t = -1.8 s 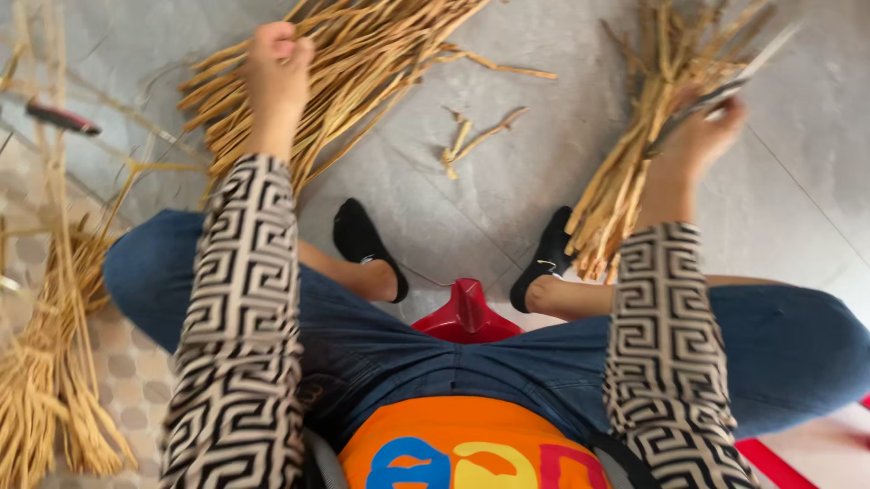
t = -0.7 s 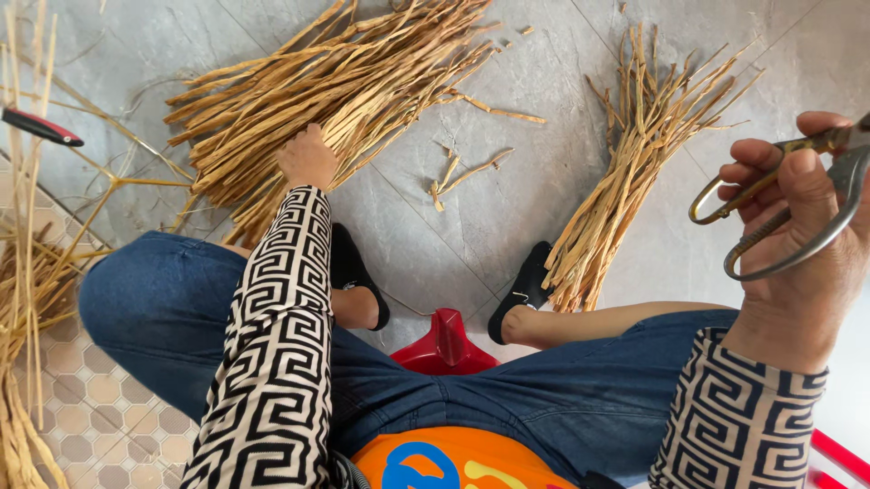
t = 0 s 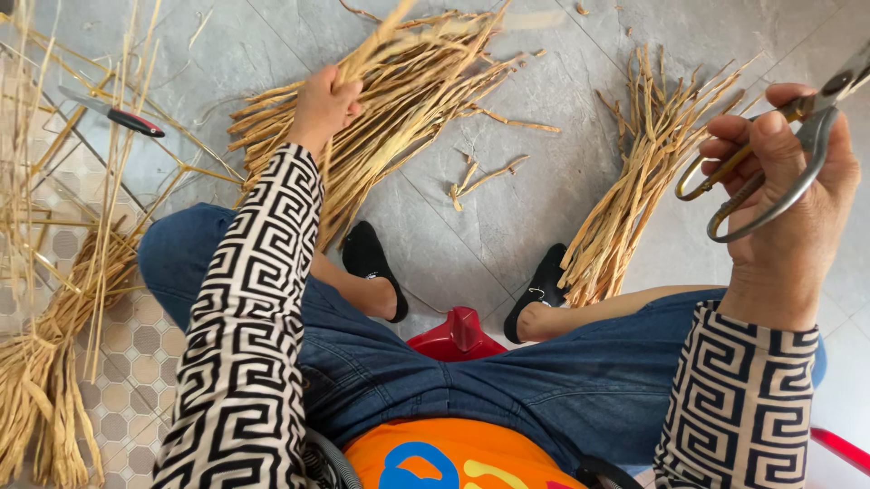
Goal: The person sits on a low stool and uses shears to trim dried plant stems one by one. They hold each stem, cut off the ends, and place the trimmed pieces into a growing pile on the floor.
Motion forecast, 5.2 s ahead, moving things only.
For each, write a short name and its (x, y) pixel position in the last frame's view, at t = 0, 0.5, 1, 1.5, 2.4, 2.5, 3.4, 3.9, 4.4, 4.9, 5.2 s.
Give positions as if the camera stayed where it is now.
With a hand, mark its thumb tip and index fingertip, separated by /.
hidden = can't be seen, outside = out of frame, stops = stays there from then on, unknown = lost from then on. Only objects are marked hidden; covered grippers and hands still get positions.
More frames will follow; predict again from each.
metal shears: (799, 133) (601, 145) (590, 151) (593, 161) (491, 236) (483, 264) (641, 157) (669, 151) (629, 161) (633, 162) (639, 158)
small bunch of dried stems: (353, 65) (364, 74) (467, 89) (480, 85) (462, 105) (440, 113) (485, 76) (482, 101) (466, 96) (465, 103) (458, 100)
left hand: (359, 82)/(356, 86) outside (443, 1)/(449, 7) outside outside/(470, 6) outside (488, 93)/(476, 91) (477, 124)/(465, 115) (457, 113)/(443, 101) (454, 123)/(444, 105) (450, 118)/(438, 100)
right hand: (765, 123)/(771, 111) (586, 161)/(575, 143) (605, 150)/(564, 142) (603, 163)/(564, 151) (470, 248)/(486, 235) (464, 273)/(477, 253) (595, 169)/(616, 145) (622, 154)/(639, 144) (589, 170)/(607, 160) stops

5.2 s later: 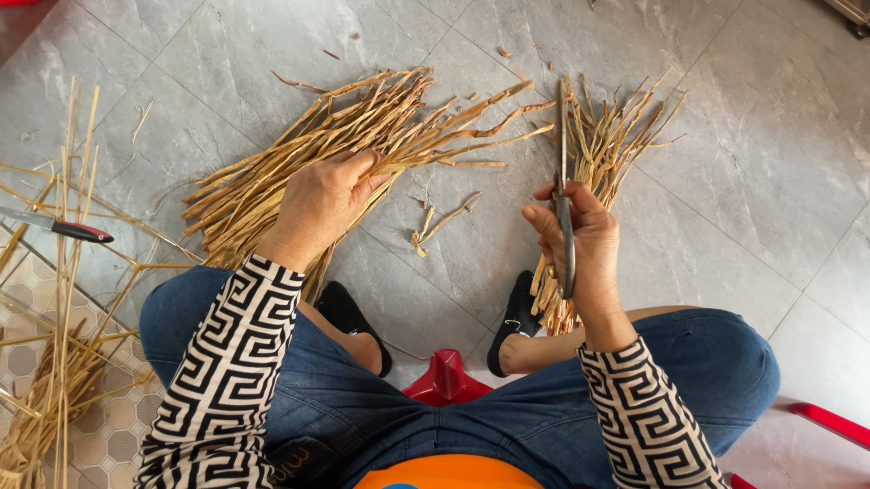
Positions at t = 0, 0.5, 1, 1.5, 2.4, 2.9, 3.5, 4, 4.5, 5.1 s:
metal shears: (563, 190) (536, 208) (539, 203) (508, 214) (588, 187) (637, 212) (767, 208) (741, 196) (708, 181) (530, 210)
small bunch of dried stems: (394, 158) (392, 162) (387, 158) (378, 139) (587, 163) (592, 188) hidden hidden hidden hidden
small bunch of dried stems: hidden hidden hidden hidden hidden hidden (386, 210) (367, 197) (345, 176) (386, 129)
left hand: (388, 178)/(375, 163) (387, 182)/(375, 164) (385, 175)/(372, 163) (399, 145)/(409, 155) (365, 120)/(362, 103) (327, 188)/(317, 185) (341, 254)/(333, 245) (340, 225)/(332, 226) (356, 159)/(363, 164) (332, 97)/(320, 85)
right hand: (524, 208)/(537, 197) (507, 217)/(515, 213) (508, 220)/(516, 213) (464, 242)/(485, 197) (565, 196)/(587, 188) (613, 202)/(642, 208) (736, 179)/(755, 159) (731, 180)/(728, 167) (688, 164)/(685, 154) (530, 197)/(505, 197)

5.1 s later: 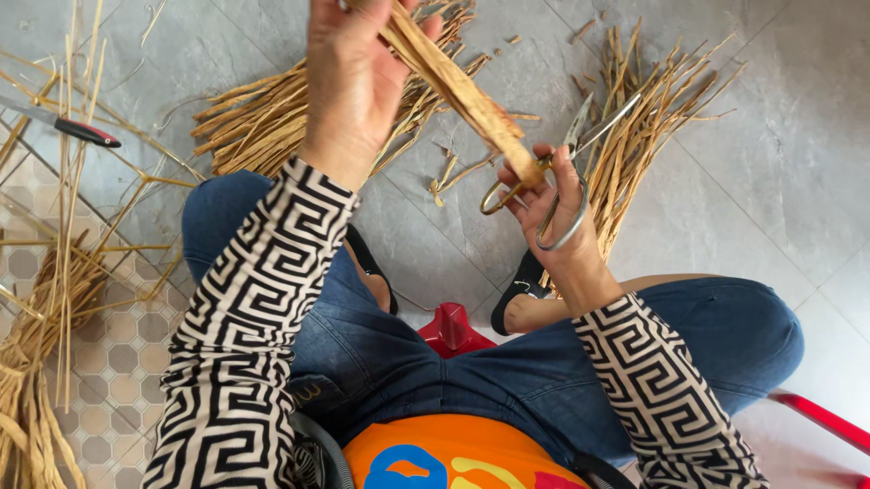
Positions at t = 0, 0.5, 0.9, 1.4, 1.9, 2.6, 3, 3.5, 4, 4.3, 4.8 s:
metal shears: (564, 166) (613, 147) (502, 196) (494, 222) (584, 159) (571, 160) (621, 140) (627, 141) (637, 139) (629, 137) (601, 139)
small bunch of dried stems: (421, 57) (460, 49) (458, 65) (353, 51) (367, 52) (427, 91) (418, 95) (424, 134) (417, 129) (420, 143) (401, 80)
left hand: outside (491, 49)/outside (468, 16)/outside outside (402, 54)/(401, 50) (443, 120)/(440, 113) (425, 128)/(419, 121) (428, 161)/(423, 148) (422, 158)/(417, 149) (423, 170)/(425, 157) (422, 105)/(424, 103)
right hand: (568, 151)/(539, 149) (574, 142)/(585, 130) (472, 210)/(482, 199) (466, 226)/(483, 206) (546, 167)/(563, 140) (539, 173)/(543, 167) (580, 150)/(587, 136) (587, 153)/(598, 138) (605, 138)/(603, 133) (591, 145)/(597, 137) (548, 163)/(565, 136)

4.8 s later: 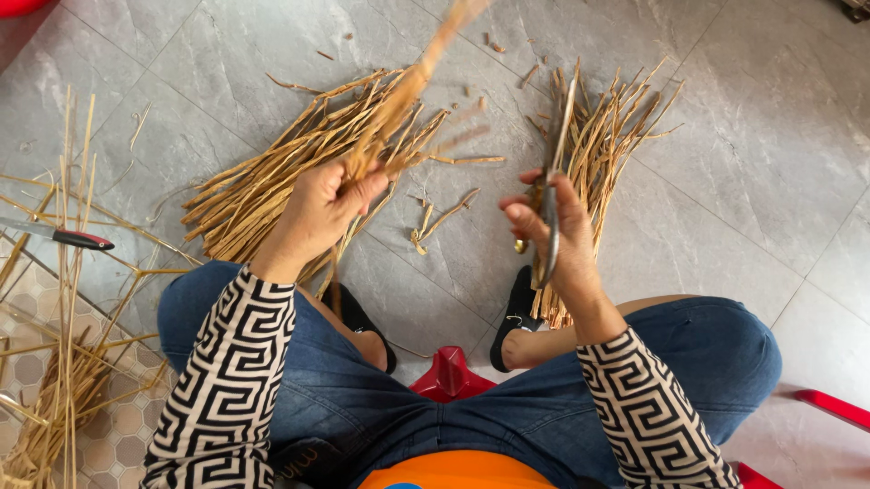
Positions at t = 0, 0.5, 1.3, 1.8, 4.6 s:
metal shears: (552, 181) (446, 258) (615, 190) (663, 155) hidden
small bunch of dried stems: (364, 156) (395, 190) (589, 165) (587, 179) hidden
left hand: (384, 177)/(388, 173) (377, 113)/(405, 121) (336, 124)/(325, 101) (320, 138)/(305, 126) unknown
right hand: (508, 209)/(521, 181) (421, 277)/(430, 250) (592, 191)/(613, 193) (635, 143)/(656, 145) (481, 140)/(511, 93)

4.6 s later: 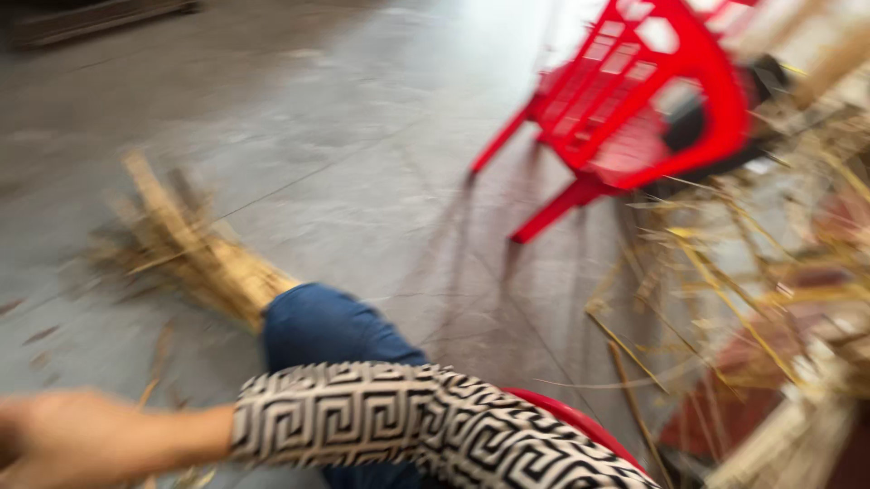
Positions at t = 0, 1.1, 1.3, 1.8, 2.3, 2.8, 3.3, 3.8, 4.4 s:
metal shears: hidden outside outside outside (20, 438) outside outside (6, 486) outside
right hand: outside outside outside outside outside/(3, 453) outside outside outside outside

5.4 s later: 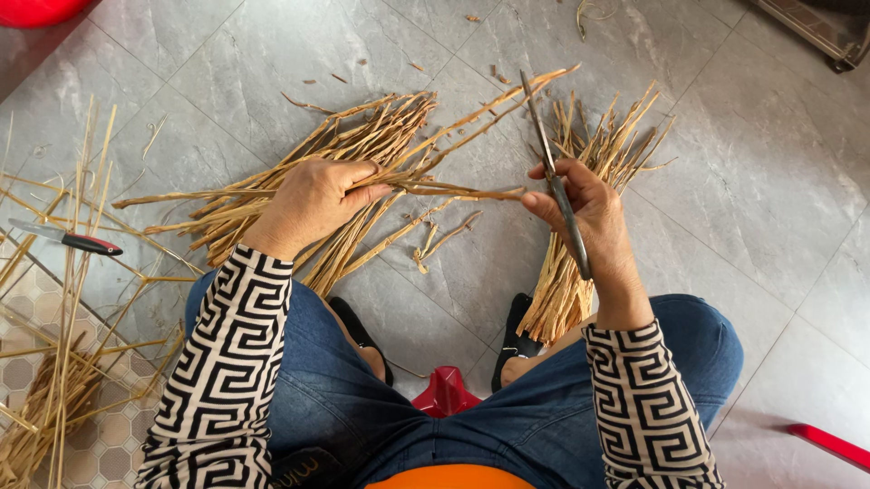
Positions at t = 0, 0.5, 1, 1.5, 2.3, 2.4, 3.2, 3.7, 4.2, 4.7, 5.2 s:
metal shears: (553, 177) (548, 181) (567, 172) (564, 165) (458, 225) (470, 208) (622, 216) (642, 229) (599, 160) (592, 157) (605, 168)
small bunch of dried stems: (381, 179) (376, 176) (378, 178) (380, 177) (427, 164) (445, 162) (601, 185) (536, 184) hidden hidden hidden
small bunch of dried stems: hidden hidden hidden hidden hidden hidden hidden (355, 238) (358, 238) (355, 229) (349, 187)
left hand: (389, 192)/(375, 182) (380, 189)/(372, 172) (380, 190)/(371, 175) (388, 190)/(374, 178) (408, 101)/(434, 123) (432, 107)/(444, 109) (303, 165)/(298, 163) (344, 250)/(341, 250) (351, 262)/(349, 255) (346, 247)/(341, 238) (342, 203)/(341, 209)
right hand: (520, 198)/(535, 178) (520, 205)/(534, 184) (536, 183)/(547, 170) (532, 181)/(541, 171) (433, 240)/(443, 219) (451, 225)/(463, 208) (601, 214)/(629, 215) (590, 170)/(612, 152) (569, 174)/(582, 162) (558, 173)/(571, 159) (567, 182)/(577, 165)

